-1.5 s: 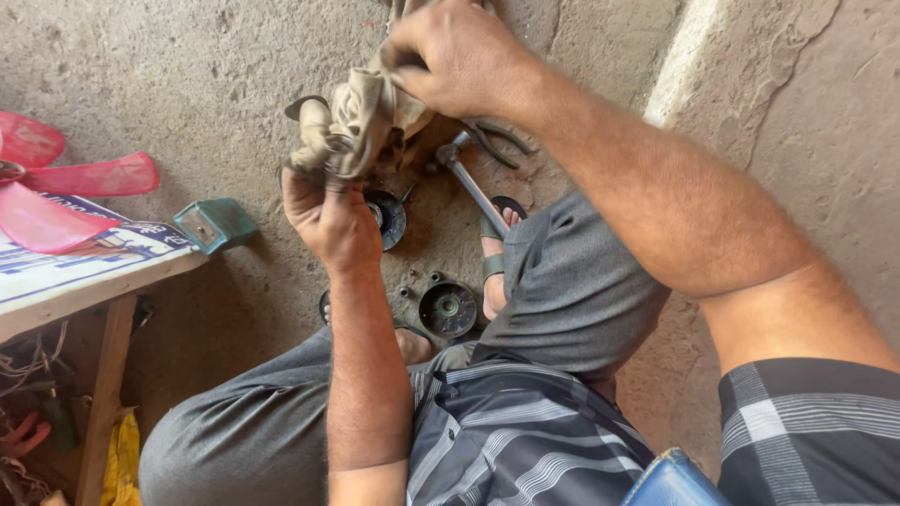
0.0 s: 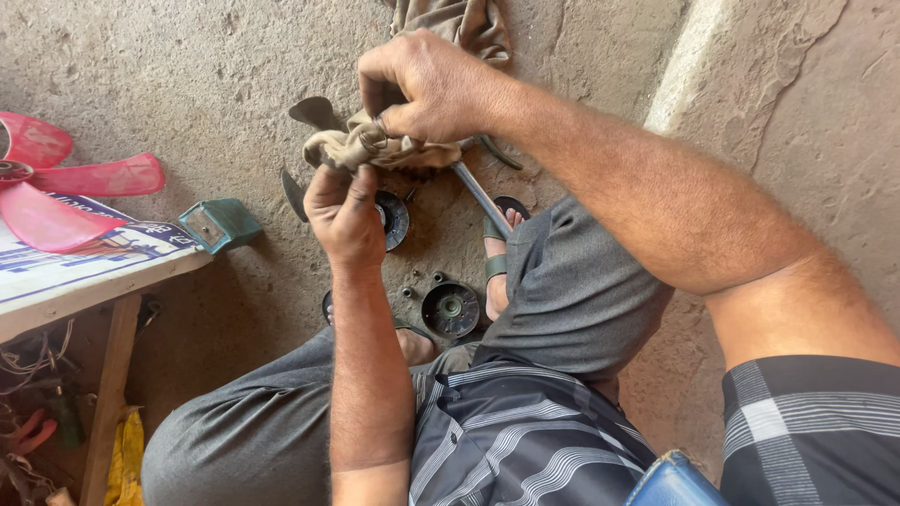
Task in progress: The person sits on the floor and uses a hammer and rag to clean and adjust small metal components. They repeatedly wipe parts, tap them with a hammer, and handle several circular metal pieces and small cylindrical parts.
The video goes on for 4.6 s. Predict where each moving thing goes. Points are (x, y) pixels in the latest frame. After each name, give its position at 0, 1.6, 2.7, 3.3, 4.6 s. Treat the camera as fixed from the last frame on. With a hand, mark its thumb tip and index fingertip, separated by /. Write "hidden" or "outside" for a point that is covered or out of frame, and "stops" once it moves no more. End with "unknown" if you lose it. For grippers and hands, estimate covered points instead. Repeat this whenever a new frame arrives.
dirty beige rag: (382, 143) (384, 28) hidden hidden hidden
round ribbed metal motor cover: (450, 309) (450, 309) (450, 309) (449, 299) (429, 177)
left hand: (360, 169)/(352, 151) (391, 80)/(388, 64) (408, 232)/(399, 232) (430, 281)/(438, 273) (384, 184)/(383, 170)
right hand: (385, 117)/(378, 107) (391, 31)/(397, 42) (395, 160)/(384, 122) (398, 157)/(386, 115) (426, 148)/(427, 121)

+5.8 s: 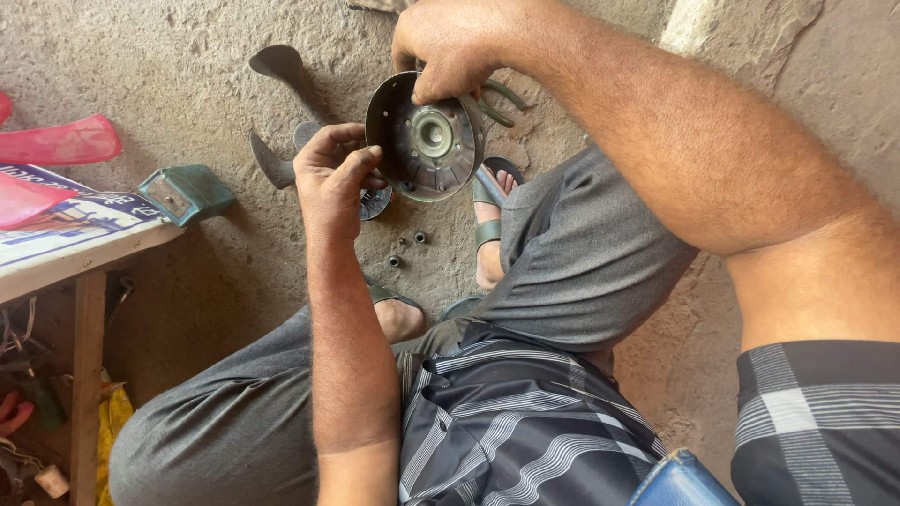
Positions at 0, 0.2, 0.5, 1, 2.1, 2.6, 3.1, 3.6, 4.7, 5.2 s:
round ribbed metal motor cover: (423, 136) (425, 136) (433, 133) (435, 133) (384, 204) (379, 201) (378, 203) (382, 202) stops
left hand: (372, 148)/(368, 131) (374, 147)/(370, 130) (376, 141)/(375, 128) (394, 143)/(392, 123) (367, 169)/(420, 139) (359, 166)/(416, 139) (361, 164)/(415, 139) (368, 160)/(420, 139) (372, 155)/(432, 142) (374, 156)/(433, 141)
right hand: (429, 92)/(423, 76) (431, 91)/(422, 74) (432, 90)/(430, 72) (430, 94)/(439, 80) (389, 90)/(405, 54) (393, 96)/(402, 50) (395, 96)/(401, 54) (394, 99)/(399, 54) stops

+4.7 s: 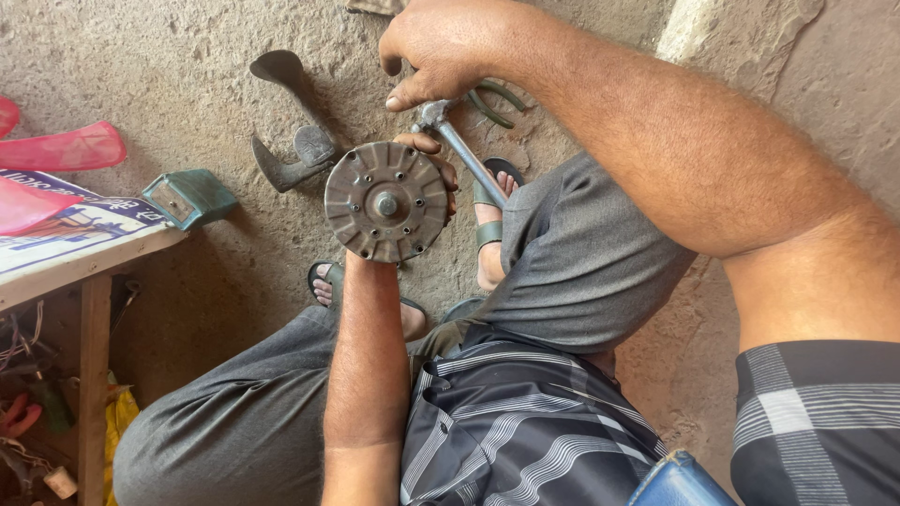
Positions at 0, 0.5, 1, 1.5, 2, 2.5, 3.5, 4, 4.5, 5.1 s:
round ribbed metal motor cover: (387, 202) (386, 202) (388, 202) (385, 199) (386, 196) (384, 193) (369, 124) (320, 152) (322, 160) (333, 165)
steel ball-peen hammer: (467, 156) (467, 156) (467, 156) (467, 156) (467, 156) (467, 156) (467, 156) (467, 156) (439, 131) (234, 142)
left hand: (371, 158)/(430, 145) (373, 160)/(432, 144) (381, 160)/(435, 146) (377, 149)/(437, 146) (381, 147)/(433, 138) (380, 142)/(426, 130) (306, 159)/(329, 150) (302, 166)/(289, 167) (304, 172)/(288, 172) (313, 170)/(290, 164)
right hand: (395, 106)/(399, 62) (396, 107)/(398, 64) (396, 118)/(393, 71) (390, 161)/(375, 107) (420, 195)/(358, 128) (410, 211)/(337, 138) (379, 139)/(348, 56) (369, 122)/(388, 89) (468, 154)/(474, 136) (347, 136)/(354, 111)

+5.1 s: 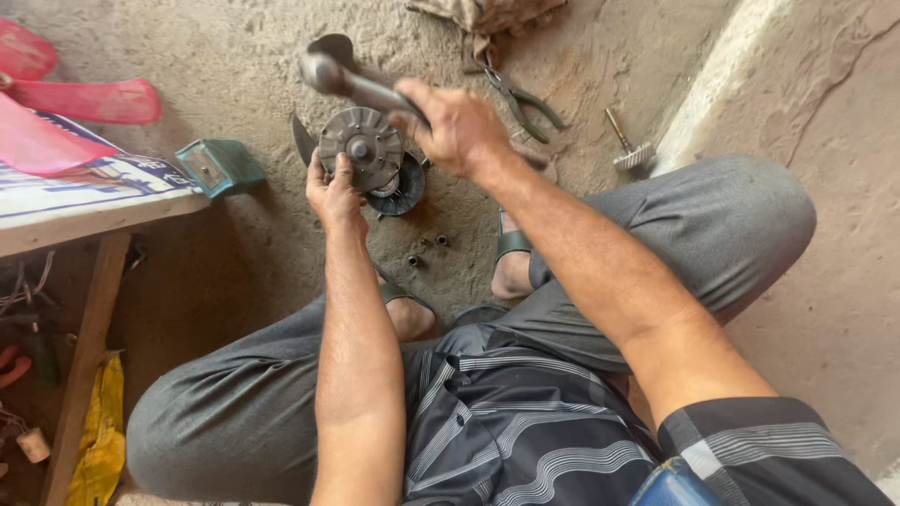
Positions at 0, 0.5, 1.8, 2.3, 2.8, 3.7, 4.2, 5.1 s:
round ribbed metal motor cover: (360, 148) (355, 146) (349, 146) (353, 141) (345, 145) (345, 142) (349, 144) (342, 142)
steel ball-peen hammer: (387, 98) (387, 151) (394, 141) (406, 136) (409, 140) (406, 143) (405, 138) (386, 146)
left hand: (341, 150)/(316, 142) (341, 151)/(314, 134) (332, 152)/(303, 142) (342, 156)/(343, 158) (334, 162)/(334, 168) (342, 166)/(329, 168) (342, 161)/(312, 160) (353, 157)/(324, 159)
right hand: (391, 119)/(398, 96) (397, 161)/(390, 115) (394, 148)/(399, 131) (397, 140)/(405, 128) (400, 146)/(408, 136) (390, 151)/(400, 145) (395, 151)/(401, 131) (383, 162)/(383, 120)

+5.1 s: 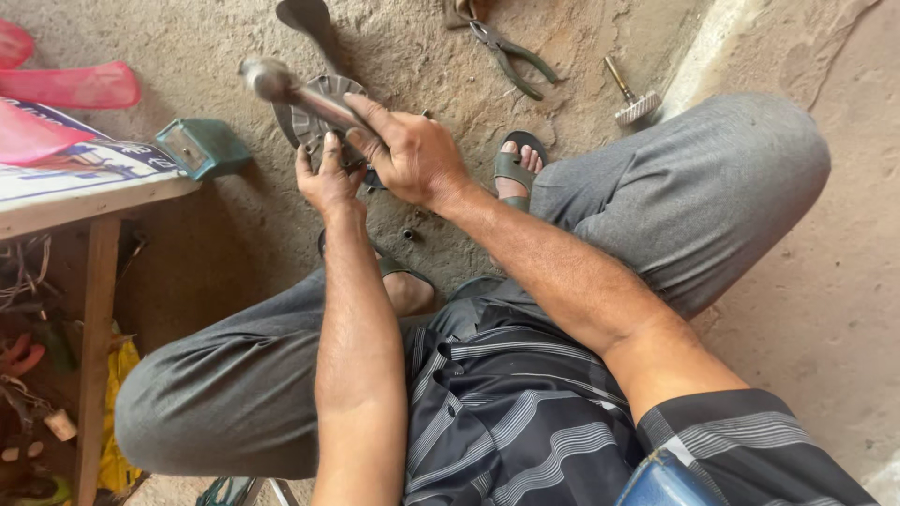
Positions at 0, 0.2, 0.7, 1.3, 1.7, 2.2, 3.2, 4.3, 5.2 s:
steel ball-peen hammer: (330, 110) (355, 121) (351, 117) (352, 104) (340, 92) (353, 100) (366, 94) (375, 103) (364, 105)
left hand: (337, 135)/(310, 139) (334, 136)/(308, 136) (326, 132)/(309, 131) (321, 138)/(323, 139) (322, 136)/(320, 139) (328, 131)/(327, 136) (327, 131)/(318, 136) (319, 134)/(314, 146) (315, 121)/(268, 103)
right hand: (358, 136)/(356, 91) (364, 137)/(369, 100) (374, 132)/(377, 116) (374, 128)/(371, 89) (370, 124)/(365, 80) (373, 115)/(373, 91) (379, 112)/(387, 92) (383, 121)/(400, 107) (374, 124)/(389, 110)

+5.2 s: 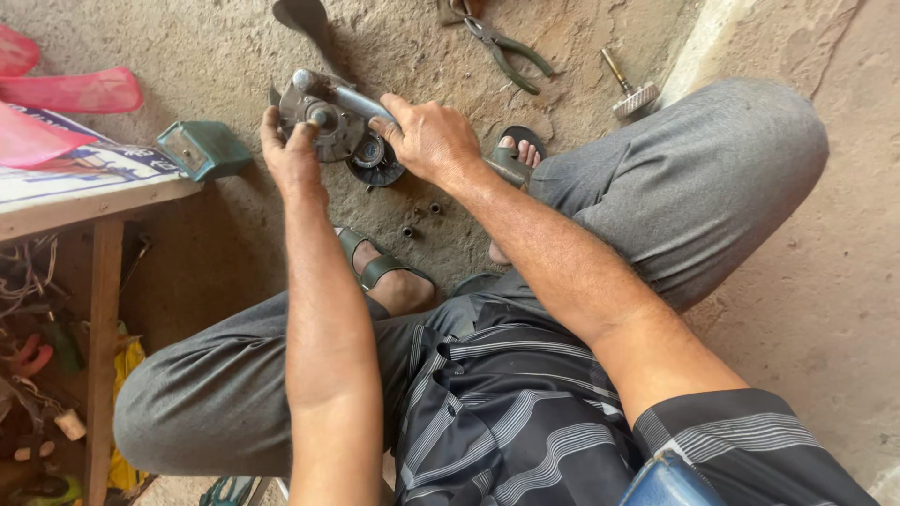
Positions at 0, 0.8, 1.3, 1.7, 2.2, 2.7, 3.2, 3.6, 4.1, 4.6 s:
steel ball-peen hammer: (360, 105) (356, 84) (341, 94) (361, 94) (364, 90) (361, 101) (358, 96) (342, 99) (350, 96) (361, 90)
left hand: (315, 123)/(269, 107) (311, 137)/(312, 138) (313, 133)/(313, 136) (312, 139)/(311, 142) (311, 133)/(312, 136) (324, 139)/(321, 146) (310, 129)/(304, 131) stops
right hand: (370, 124)/(385, 110) (371, 110)/(378, 78) (362, 113)/(359, 83) (378, 116)/(386, 89) (379, 110)/(387, 95) (375, 117)/(390, 108) (373, 112)/(382, 92) (364, 126)/(362, 81) (372, 126)/(368, 78) (378, 113)/(383, 76)

